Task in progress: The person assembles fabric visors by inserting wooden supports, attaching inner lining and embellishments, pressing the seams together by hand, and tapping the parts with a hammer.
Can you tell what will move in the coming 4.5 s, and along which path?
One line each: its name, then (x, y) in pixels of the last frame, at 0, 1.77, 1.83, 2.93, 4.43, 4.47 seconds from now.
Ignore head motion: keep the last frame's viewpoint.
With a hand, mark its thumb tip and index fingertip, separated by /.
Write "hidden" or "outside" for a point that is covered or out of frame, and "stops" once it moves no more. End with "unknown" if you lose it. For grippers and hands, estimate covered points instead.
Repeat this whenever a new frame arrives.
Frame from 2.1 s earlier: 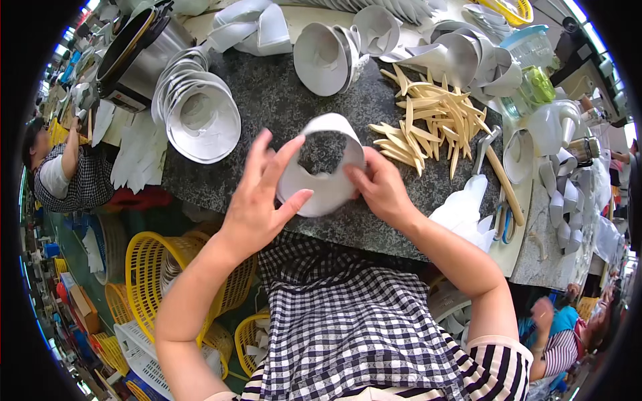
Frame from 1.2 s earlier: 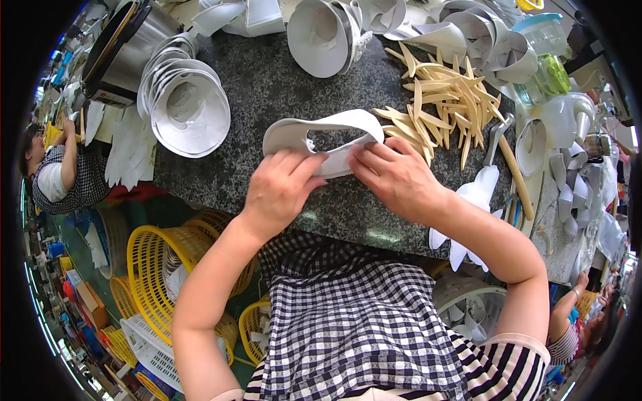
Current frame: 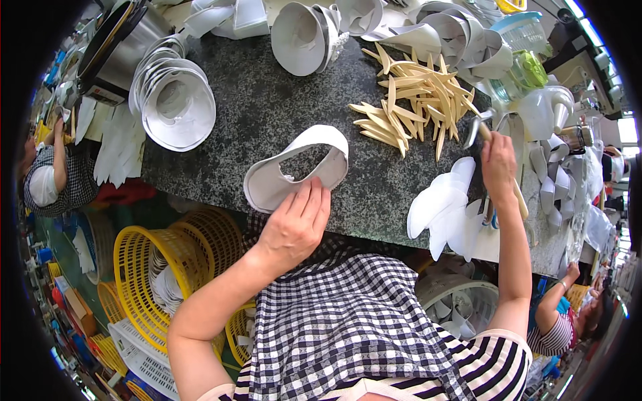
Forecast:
white fabric visor with beaded bow: (296, 168) (295, 177) (296, 175) (229, 234) (326, 159) (321, 167)
hammer with wooden handle: (494, 150) (343, 205) (333, 203) (477, 179) (474, 172) (474, 172)
left hand: (313, 220)/(323, 189) (258, 191)/(236, 162) (258, 191)/(235, 163) (261, 184)/(270, 171) (323, 191)/(330, 171) (321, 194)/(328, 173)
right hand: (488, 142)/(492, 130) (332, 207)/(330, 194) (319, 201)/(318, 190) (469, 172)/(473, 161) (364, 181)/(368, 166) (366, 193)/(374, 182)

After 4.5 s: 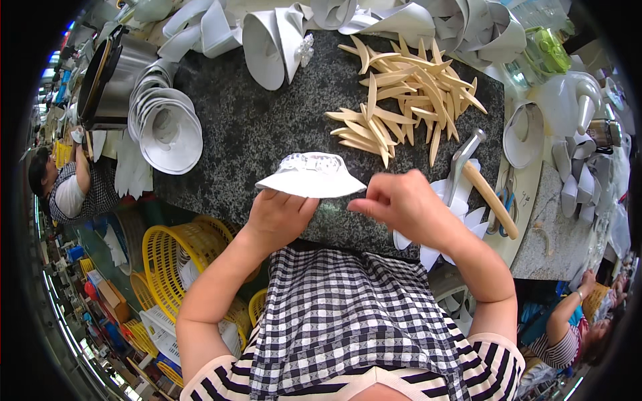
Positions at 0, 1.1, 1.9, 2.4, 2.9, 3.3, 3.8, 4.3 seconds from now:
white fabric visor with beaded bow: (311, 176) (312, 145) (311, 165) (309, 145) (313, 136) (286, 152) (283, 157) (273, 133)
left hand: (312, 203)/(318, 183) (314, 192)/(320, 180) (312, 197)/(319, 181) (319, 185)/(321, 177) (311, 199)/(311, 193) (244, 187)/(255, 172) (268, 212)/(275, 204) (230, 165)/(236, 164)
right hand: (350, 208)/(363, 194) (350, 192)/(341, 179) (347, 202)/(335, 186) (346, 195)/(335, 183) (339, 190)/(333, 182) (318, 210)/(301, 184) (325, 178)/(311, 153) (316, 155)/(320, 143)

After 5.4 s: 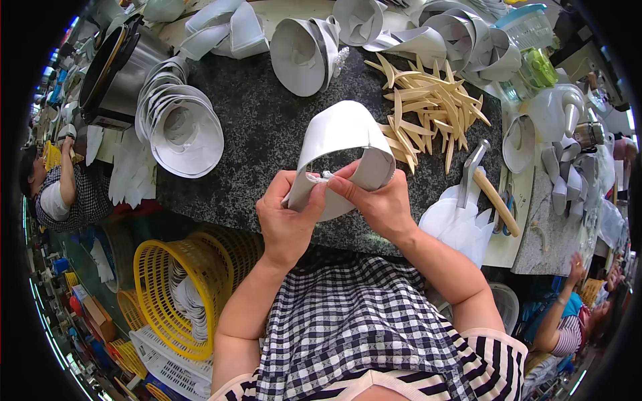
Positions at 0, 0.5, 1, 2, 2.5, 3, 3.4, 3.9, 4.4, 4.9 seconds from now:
white fabric visor with beaded bow: (341, 158) (319, 165) (313, 161) (166, 181) (149, 92) hidden hidden hidden hidden hidden
white fabric visor with beaded bow: (330, 52) (330, 52) (330, 52) (330, 52) (330, 52) (330, 52) (330, 52) (291, 49) (236, 87) (232, 126)
white fabric visor with inner flap: (298, 57) (298, 57) (298, 57) (298, 57) (298, 57) (298, 57) (298, 57) (333, 67) (325, 65) (317, 78)
left hand: (323, 185)/(316, 179) (307, 179)/(303, 173) (297, 170)/(292, 155) (182, 130)/(193, 127) (171, 120)/(182, 87) outside (398, 307)/outside (249, 42)/(262, 21) (184, 97)/(178, 64) (209, 134)/(171, 119)
right hand: (335, 183)/(335, 178) (338, 183)/(330, 182) (336, 172)/(333, 174) (310, 186)/(300, 200) (300, 193)/(297, 205) (290, 217)/(292, 214) (323, 182)/(324, 182) (350, 37)/(356, 44) (363, 52)/(355, 46) (345, 71)/(347, 60)

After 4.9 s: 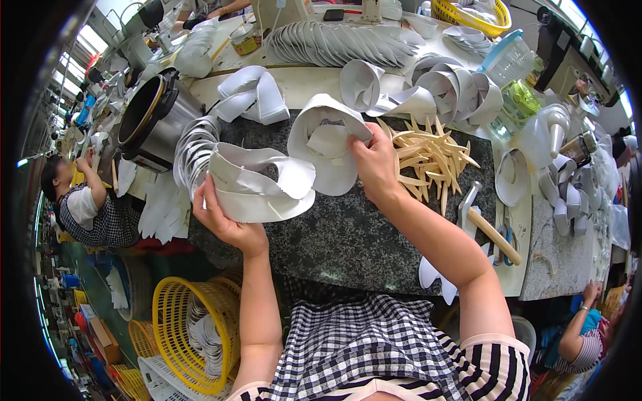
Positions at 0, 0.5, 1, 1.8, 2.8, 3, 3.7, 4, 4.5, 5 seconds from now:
hammer with wooden handle: (481, 225) (481, 225) (481, 225) (481, 225) (484, 205) stops
white fabric visor with beaded bow: (261, 183) (258, 201) (235, 218) (344, 213) stops
white fabric visor with inner flap: (327, 143) (324, 199) (322, 191) (326, 141) stops
white crescent lining piece: hidden hidden hidden (434, 256) (434, 256) (430, 250) (409, 247) (395, 278) (367, 276) (359, 249)
left hand: (242, 189)/(212, 173) (254, 200)/(230, 180) (222, 216)/(185, 206) (323, 182)/(346, 156) (418, 286)/(432, 261) (417, 280)/(418, 271) (381, 241)/(381, 247) (368, 278)/(367, 280) (330, 271)/(330, 275) (327, 241)/(323, 246)
right hand: (349, 136)/(350, 126) (306, 169)/(299, 171) (331, 159)/(311, 159) (393, 160)/(402, 161) (481, 223)/(485, 209) (444, 274)/(451, 261) (435, 262)/(458, 237) (386, 287)/(405, 246) (453, 251)/(447, 238) (379, 251)/(386, 234)

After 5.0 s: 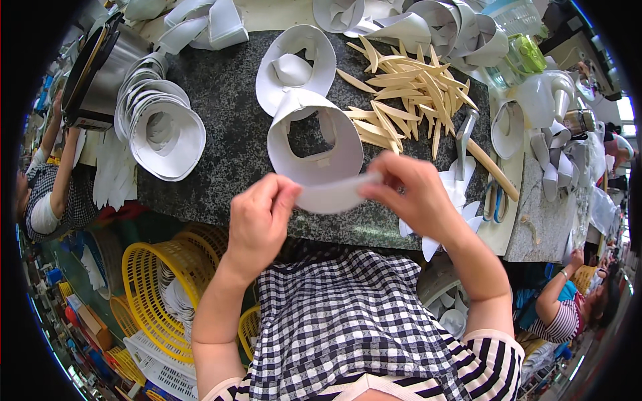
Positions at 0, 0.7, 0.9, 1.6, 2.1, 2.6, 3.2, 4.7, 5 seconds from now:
white fabric visor with beaded bow: (314, 140) (311, 140) (311, 140) (329, 119) (309, 122) (310, 153) (277, 173) (322, 191) (386, 178)
white crescent lining piece: (335, 195) (321, 177) (320, 176) hidden hidden hidden hidden hidden hidden
curved wooden support strip: hidden hidden hidden hidden hidden hidden (379, 106) (364, 179) (348, 193)
left hand: (296, 186)/(291, 193) (294, 166)/(287, 170) (294, 165)/(286, 167) (265, 102)/(278, 70) (277, 134)/(272, 114) (305, 158)/(326, 120) (313, 167)/(309, 147) (316, 184)/(323, 166) (327, 186)/(336, 169)
right hand: (362, 199)/(370, 177) (342, 166)/(361, 163) (348, 165)/(358, 153) (393, 118)/(398, 114) (355, 167)/(356, 136) (347, 145)/(337, 127) (404, 109)/(400, 89) (368, 187)/(359, 171) (374, 172)/(351, 163)

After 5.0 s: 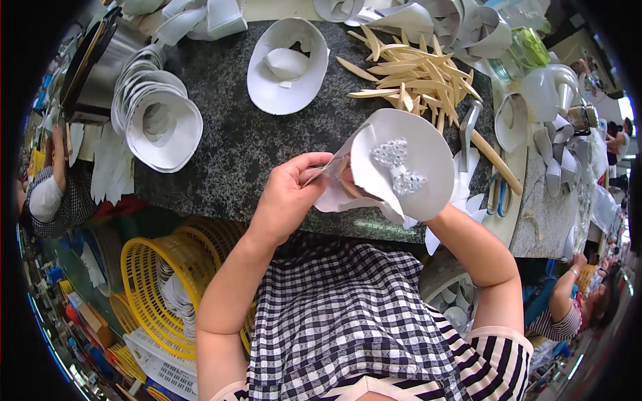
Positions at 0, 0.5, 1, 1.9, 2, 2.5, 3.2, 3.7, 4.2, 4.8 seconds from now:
white fabric visor with beaded bow: (386, 167) (389, 170) (381, 179) (340, 161) (368, 171) (390, 174) (379, 194) (379, 198) (375, 202) (378, 197)
curved wooden support strip: (347, 184) (343, 189) (329, 181) (334, 183) (334, 183) (336, 184) (334, 188) hidden hidden hidden
left hand: (326, 177)/(335, 160) (323, 182)/(332, 169) (321, 181)/(330, 168) (322, 172)/(325, 157) (324, 175)/(330, 168) (331, 176)/(328, 178) (324, 175)/(327, 160) stops
right hand: (373, 163)/(351, 153) (358, 181)/(347, 163) (365, 191)/(353, 158) (353, 181)/(355, 168) (349, 188)/(345, 170) (350, 170)/(350, 165) (356, 206)/(343, 178) (354, 208)/(337, 176) (354, 211)/(335, 187) (360, 212)/(345, 186)

